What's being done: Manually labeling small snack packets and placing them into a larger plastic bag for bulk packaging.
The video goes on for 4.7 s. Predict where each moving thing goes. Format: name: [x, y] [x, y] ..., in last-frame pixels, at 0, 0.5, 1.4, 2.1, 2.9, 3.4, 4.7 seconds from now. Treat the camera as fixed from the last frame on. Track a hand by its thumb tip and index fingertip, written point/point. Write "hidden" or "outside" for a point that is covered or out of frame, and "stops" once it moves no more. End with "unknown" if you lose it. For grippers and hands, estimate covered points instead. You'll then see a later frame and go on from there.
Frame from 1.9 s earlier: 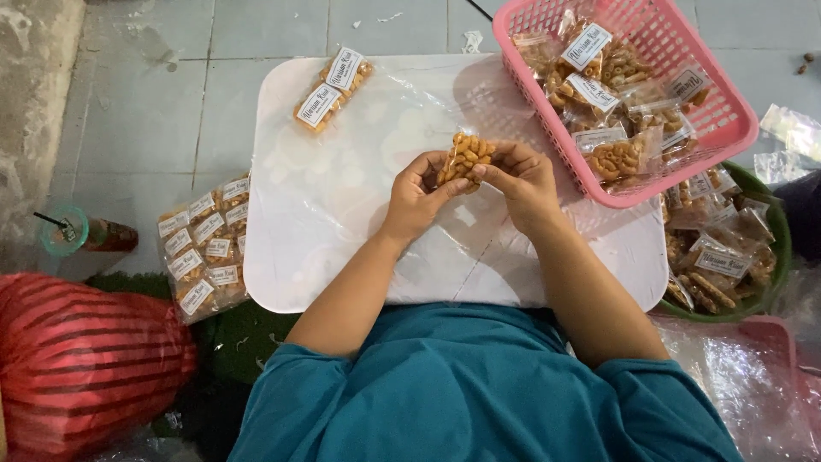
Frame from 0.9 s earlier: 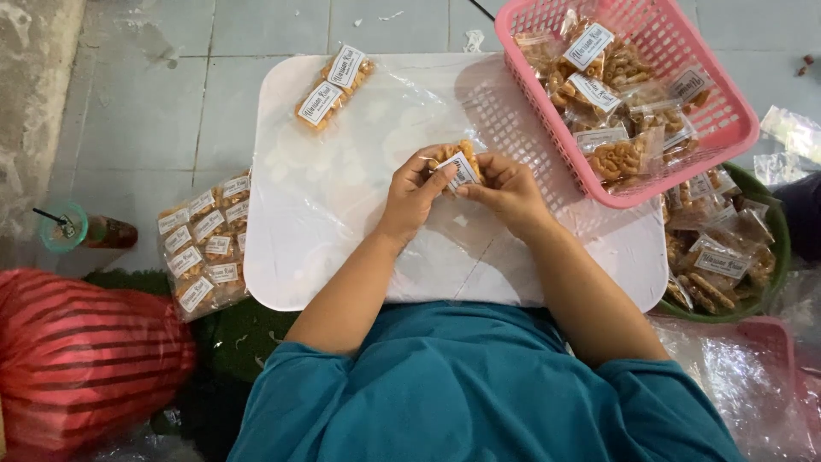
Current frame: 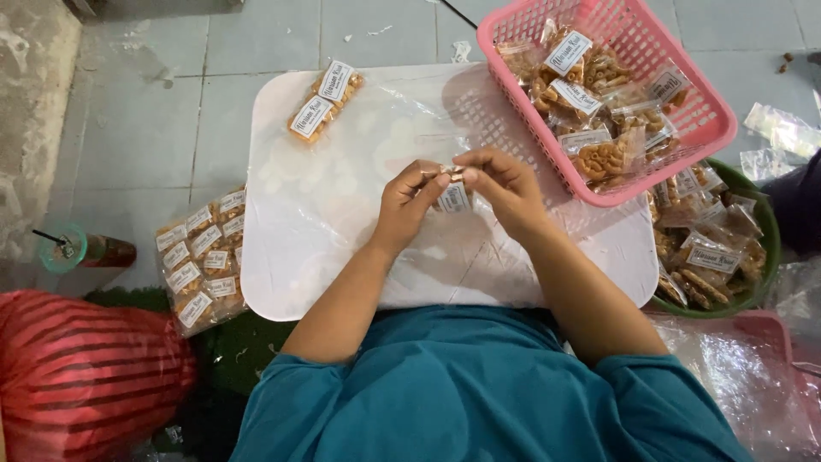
small labeled snack packet: [450, 191] [469, 189] [460, 199] [467, 191] [481, 187] [494, 192] [458, 200]
left hand: [446, 177]/[448, 181] [462, 198]/[457, 177] [460, 189]/[442, 172] [458, 194]/[423, 146] [460, 183]/[454, 181] [448, 193]/[466, 197] [432, 215]/[442, 188]
right hand: [464, 173]/[458, 164] [525, 134]/[535, 83] [483, 199]/[481, 151] [484, 203]/[477, 183] [496, 202]/[507, 151] [509, 203]/[524, 168] [465, 203]/[474, 181]

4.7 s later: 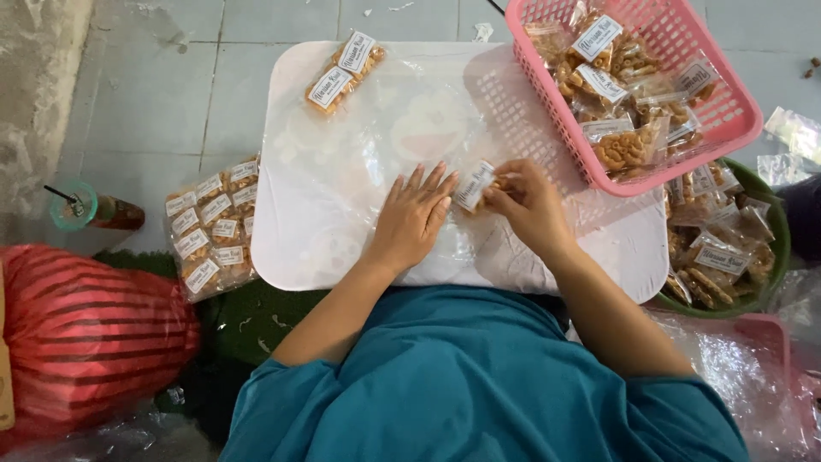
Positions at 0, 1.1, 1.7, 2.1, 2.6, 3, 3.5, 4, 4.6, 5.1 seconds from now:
small labeled snack packet: [475, 187] [374, 174] [325, 165] [313, 154] [321, 154] [325, 153] [324, 147] [323, 142] stops
large clear plastic bag: [410, 151] [398, 155] [389, 159] [386, 159] [387, 158] [388, 156] [397, 163] stops
left hand: [448, 201]/[459, 174] [444, 193]/[458, 161] [442, 190]/[458, 160] [439, 195]/[457, 162] [441, 200]/[458, 165] [441, 203]/[460, 169] [366, 165]/[349, 132] [367, 175]/[336, 139] [369, 176]/[335, 139] [377, 183]/[337, 137]
right hand: [481, 191]/[492, 169] [424, 213]/[412, 192] [371, 203]/[345, 180] [360, 192]/[332, 167] [368, 160]/[338, 137] [353, 156]/[333, 123] [363, 155]/[345, 123] [348, 153]/[347, 129] [360, 160]/[340, 120] [381, 176]/[347, 147]

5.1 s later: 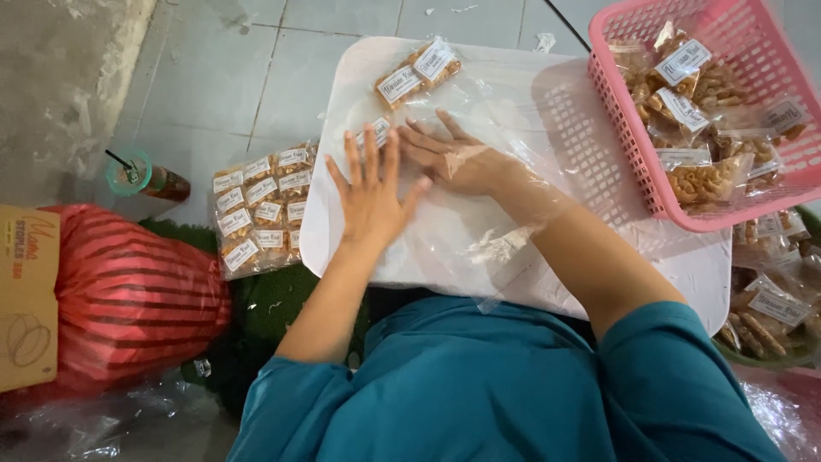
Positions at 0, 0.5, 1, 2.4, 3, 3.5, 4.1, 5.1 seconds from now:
small labeled snack packet: [372, 136] [371, 136] [359, 116] [369, 105] [367, 110] [379, 112] stops
large clear plastic bag: [449, 167] [450, 164] [445, 163] [453, 173] [455, 175] [473, 171] stops
left hand: [427, 182]/[392, 133] [505, 260]/[533, 230] [507, 277]/[538, 248] [419, 123]/[411, 93] [421, 127]/[413, 97] [393, 116]/[369, 74] [301, 107]/[325, 131] [296, 103]/[326, 122]
right hand: [429, 176]/[399, 144] [410, 175]/[388, 145] [386, 163]/[375, 125] [421, 134]/[438, 90] [470, 195]/[465, 143] [651, 256]/[658, 245] [766, 217]/[747, 200] [755, 216]/[727, 213]

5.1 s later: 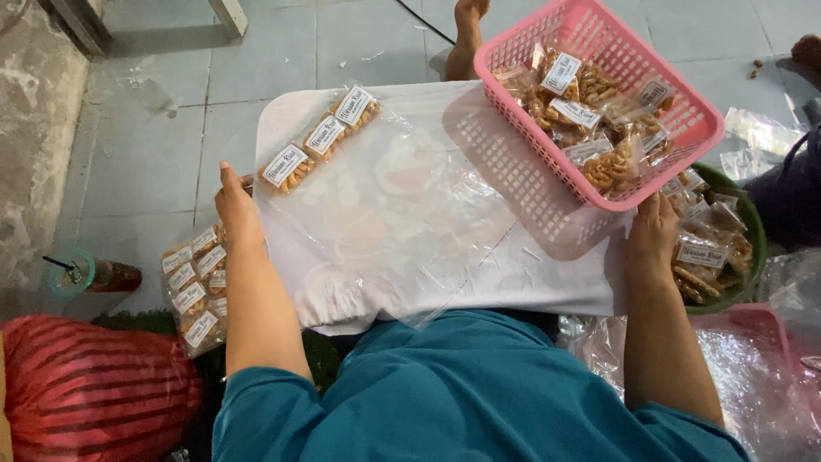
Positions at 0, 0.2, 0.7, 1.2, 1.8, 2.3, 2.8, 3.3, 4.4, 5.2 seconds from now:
small labeled snack packet: [561, 74] [561, 74] [561, 74] [561, 74] [561, 74] [561, 74] [561, 74] [547, 59] [518, 91] [429, 176]
left hand: [221, 168]/[257, 179] [219, 167]/[258, 177] [224, 172]/[258, 183] [208, 179]/[244, 182] [346, 144]/[327, 107] [397, 168]/[376, 131] [458, 226]/[451, 179] [467, 324]/[469, 321] [452, 208]/[445, 168] [450, 203]/[427, 160]
right hand: [650, 187]/[632, 188] [652, 188]/[633, 186] [649, 189]/[630, 184] [607, 209]/[621, 167] [644, 183]/[636, 173] [693, 169]/[697, 152] [628, 127]/[632, 117] [549, 79]/[547, 44] [520, 115]/[528, 63] [427, 193]/[442, 163]

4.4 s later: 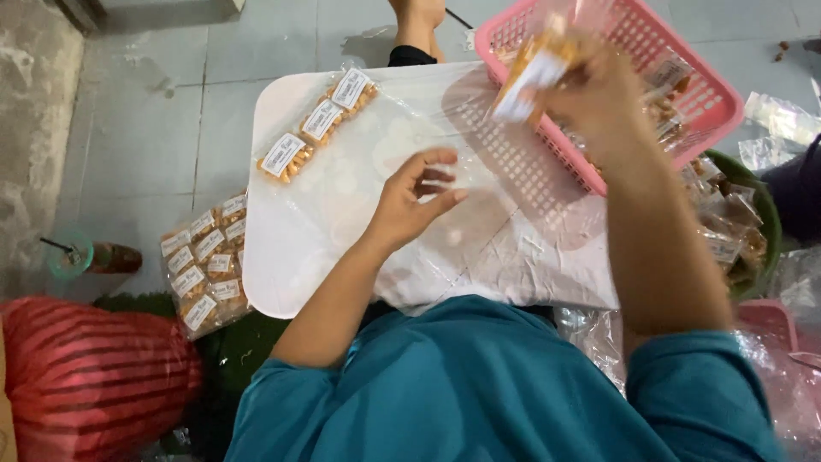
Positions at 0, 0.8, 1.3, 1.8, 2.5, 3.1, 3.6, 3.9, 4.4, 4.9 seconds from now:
small labeled snack packet: [535, 74] [440, 164] [424, 178] [426, 182] [427, 190] [434, 197] [454, 202] [460, 191] [441, 182] [435, 176]
left hand: [460, 199]/[454, 157] [459, 193]/[436, 148] [408, 162]/[430, 147] [415, 162]/[433, 154] [413, 166]/[426, 154] [427, 173]/[430, 156] [444, 208]/[457, 169] [455, 204]/[454, 173] [452, 205]/[448, 164] [435, 192]/[411, 127]
right hand: [535, 102]/[544, 47] [434, 183]/[451, 151] [438, 195]/[445, 162] [440, 195]/[442, 172] [443, 196]/[444, 178] [444, 195]/[447, 169] [462, 178]/[462, 156] [480, 161]/[466, 155] [472, 178]/[457, 147] [473, 173]/[462, 142]

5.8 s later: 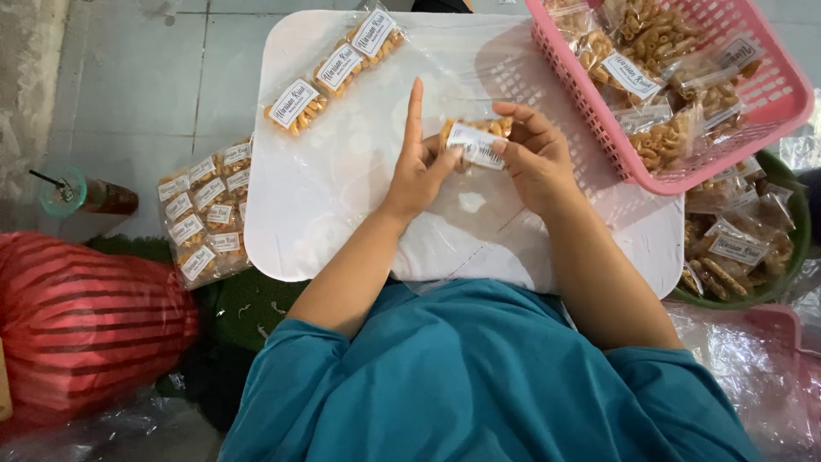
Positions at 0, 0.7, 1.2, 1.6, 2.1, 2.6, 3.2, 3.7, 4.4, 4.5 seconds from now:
small labeled snack packet: [476, 142] [472, 159] [521, 190] [554, 193] [554, 183] [477, 191] [436, 126] [410, 84] [394, 60] [396, 62]
left hand: [455, 157]/[416, 86] [458, 146]/[461, 134] [475, 180]/[482, 154] [482, 197]/[493, 167] [464, 153]/[482, 141] [470, 144]/[486, 132] [475, 151]/[493, 129] [478, 153]/[491, 128] [481, 165]/[492, 135] [473, 165]/[489, 133]
right hand: [497, 151]/[498, 108] [509, 201]/[487, 161] [540, 196]/[538, 188] [570, 198]/[573, 193] [572, 191]/[571, 186] [499, 195]/[488, 193] [461, 198]/[461, 191] [414, 145]/[409, 113] [383, 126]/[396, 74] [389, 131]/[398, 77]

